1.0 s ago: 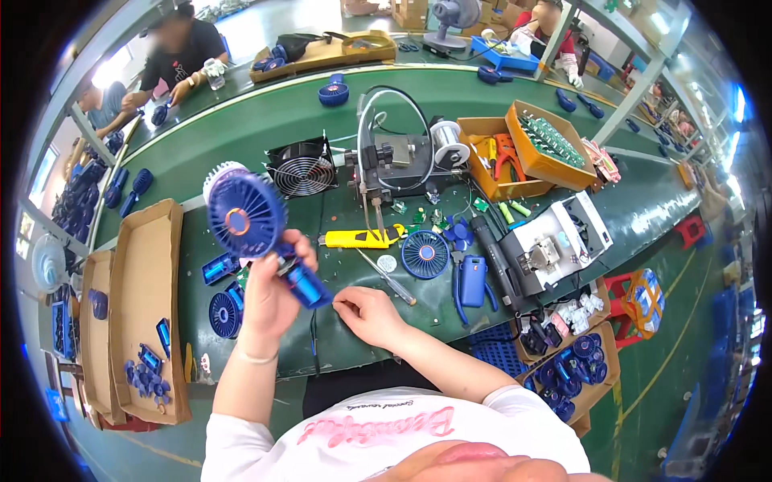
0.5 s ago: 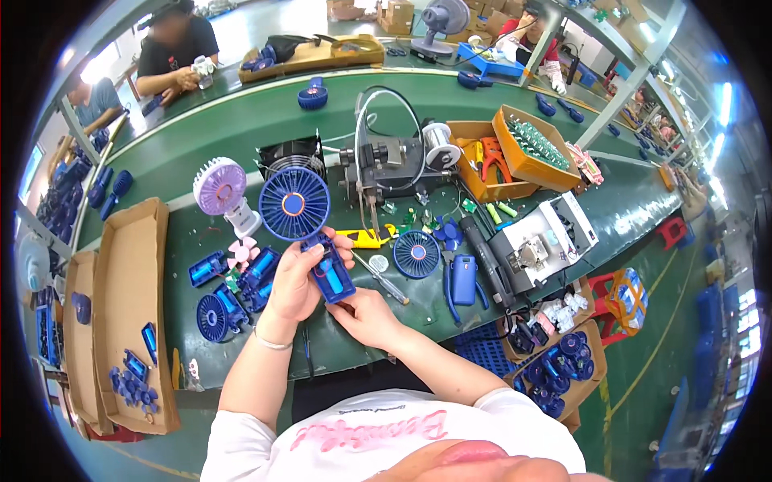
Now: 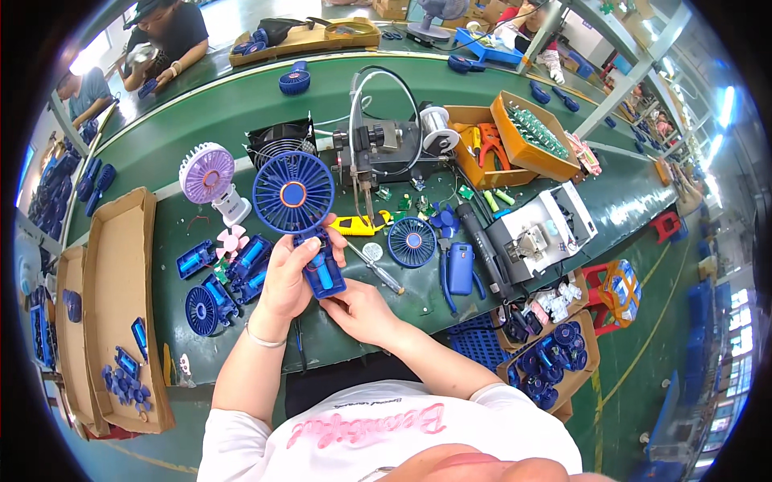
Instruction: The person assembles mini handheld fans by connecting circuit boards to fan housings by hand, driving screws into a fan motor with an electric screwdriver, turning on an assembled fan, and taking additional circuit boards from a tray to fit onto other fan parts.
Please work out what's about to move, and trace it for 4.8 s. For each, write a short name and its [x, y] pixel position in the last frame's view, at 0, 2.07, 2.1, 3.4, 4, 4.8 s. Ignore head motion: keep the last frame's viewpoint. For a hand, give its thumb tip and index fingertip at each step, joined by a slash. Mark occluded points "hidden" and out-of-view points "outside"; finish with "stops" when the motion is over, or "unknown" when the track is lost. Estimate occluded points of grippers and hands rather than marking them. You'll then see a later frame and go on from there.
blue round fan head: [293, 193] [314, 192] [314, 193] [280, 255] [339, 309] [346, 307]
blue fan handle with battery: [322, 270] [344, 273] [344, 274] [315, 325] [361, 375] [383, 371]
small green circuit board: [315, 249] [327, 253] [327, 254] [305, 310] [343, 325] [387, 341]
left hand: [316, 241]/[329, 222] [337, 269]/[351, 230] [335, 268]/[350, 230] [294, 305]/[315, 280] [336, 348]/[361, 333] [351, 345]/[375, 330]
right hand: [327, 304]/[324, 297] [331, 306]/[333, 301] [331, 307]/[333, 302] [347, 293]/[344, 285] [363, 367]/[357, 363] [398, 341]/[398, 338]

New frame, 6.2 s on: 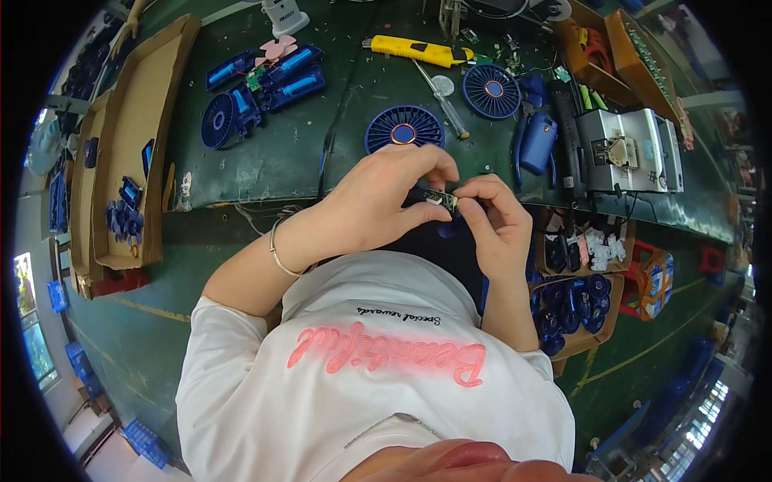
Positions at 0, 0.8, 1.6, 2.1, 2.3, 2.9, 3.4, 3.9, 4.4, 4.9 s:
blue round fan head: [404, 130] [381, 282] [436, 185] [424, 129] [424, 119] [431, 112] [433, 108] [423, 125] stops
blue fan handle with battery: [450, 224] [502, 175] [486, 143] stops
small green circuit board: [440, 200] [395, 220] [490, 124] [461, 72] [457, 64] [465, 56] [477, 49] [482, 28] stops
left hand: [436, 215]/[445, 184] [394, 233]/[400, 215] [474, 134]/[468, 138] [443, 73]/[445, 79] [441, 64]/[440, 68] [450, 58]/[450, 62] [444, 51]/[447, 57] [439, 68]/[439, 76] stops
right hand: [462, 203]/[464, 194] [512, 145]/[511, 143] [500, 118]/[501, 115] [465, 84]/[467, 74] [462, 79]/[466, 67] [473, 74]/[481, 63] [481, 68]/[490, 56] [511, 68]/[522, 55] [542, 69]/[542, 55] [638, 75]/[641, 72]

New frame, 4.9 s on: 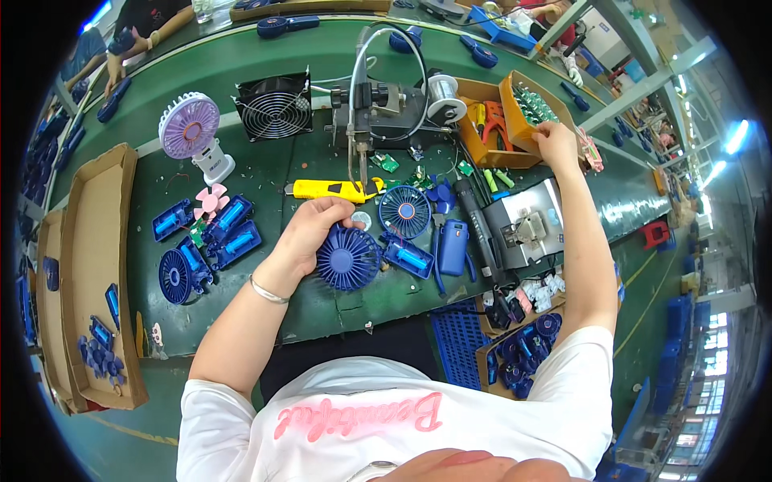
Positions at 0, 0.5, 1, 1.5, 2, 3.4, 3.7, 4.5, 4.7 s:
blue round fan head: [347, 258] [347, 258] [348, 256] [347, 257] [350, 255] [355, 286] [356, 290] [354, 265] [355, 256]
orange tray of circuit boards: [534, 114] [509, 105] [511, 113] stops
long green circuit board strip: hidden hidden hidden hidden [526, 117] [436, 222] [432, 210] [430, 164] [415, 169]
left hand: [351, 206]/[352, 213] [352, 207]/[353, 213] [354, 207]/[356, 214] [351, 207]/[354, 212] [352, 206]/[354, 210] [381, 241]/[381, 242] [384, 244]/[384, 246] [363, 213]/[366, 215] [358, 205]/[360, 206]
right hand: [536, 132]/[539, 128] [504, 119]/[506, 114] [521, 114]/[525, 110] [519, 129]/[522, 122] [539, 115]/[541, 112] [452, 230]/[469, 193] [432, 223]/[464, 180] [415, 188]/[426, 164] [399, 192]/[410, 166]

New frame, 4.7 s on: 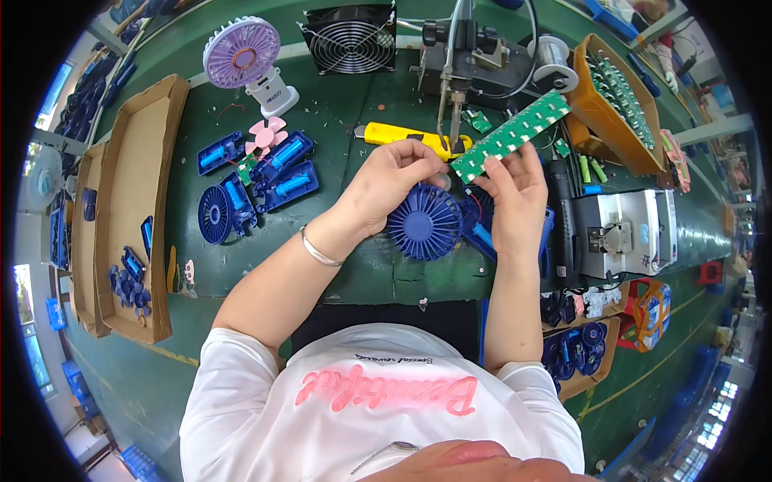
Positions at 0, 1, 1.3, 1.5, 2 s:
left hand: [439, 164]/[441, 166] [445, 151]/[443, 150] [445, 154]/[445, 151] [445, 158]/[446, 155] [443, 161]/[442, 161]

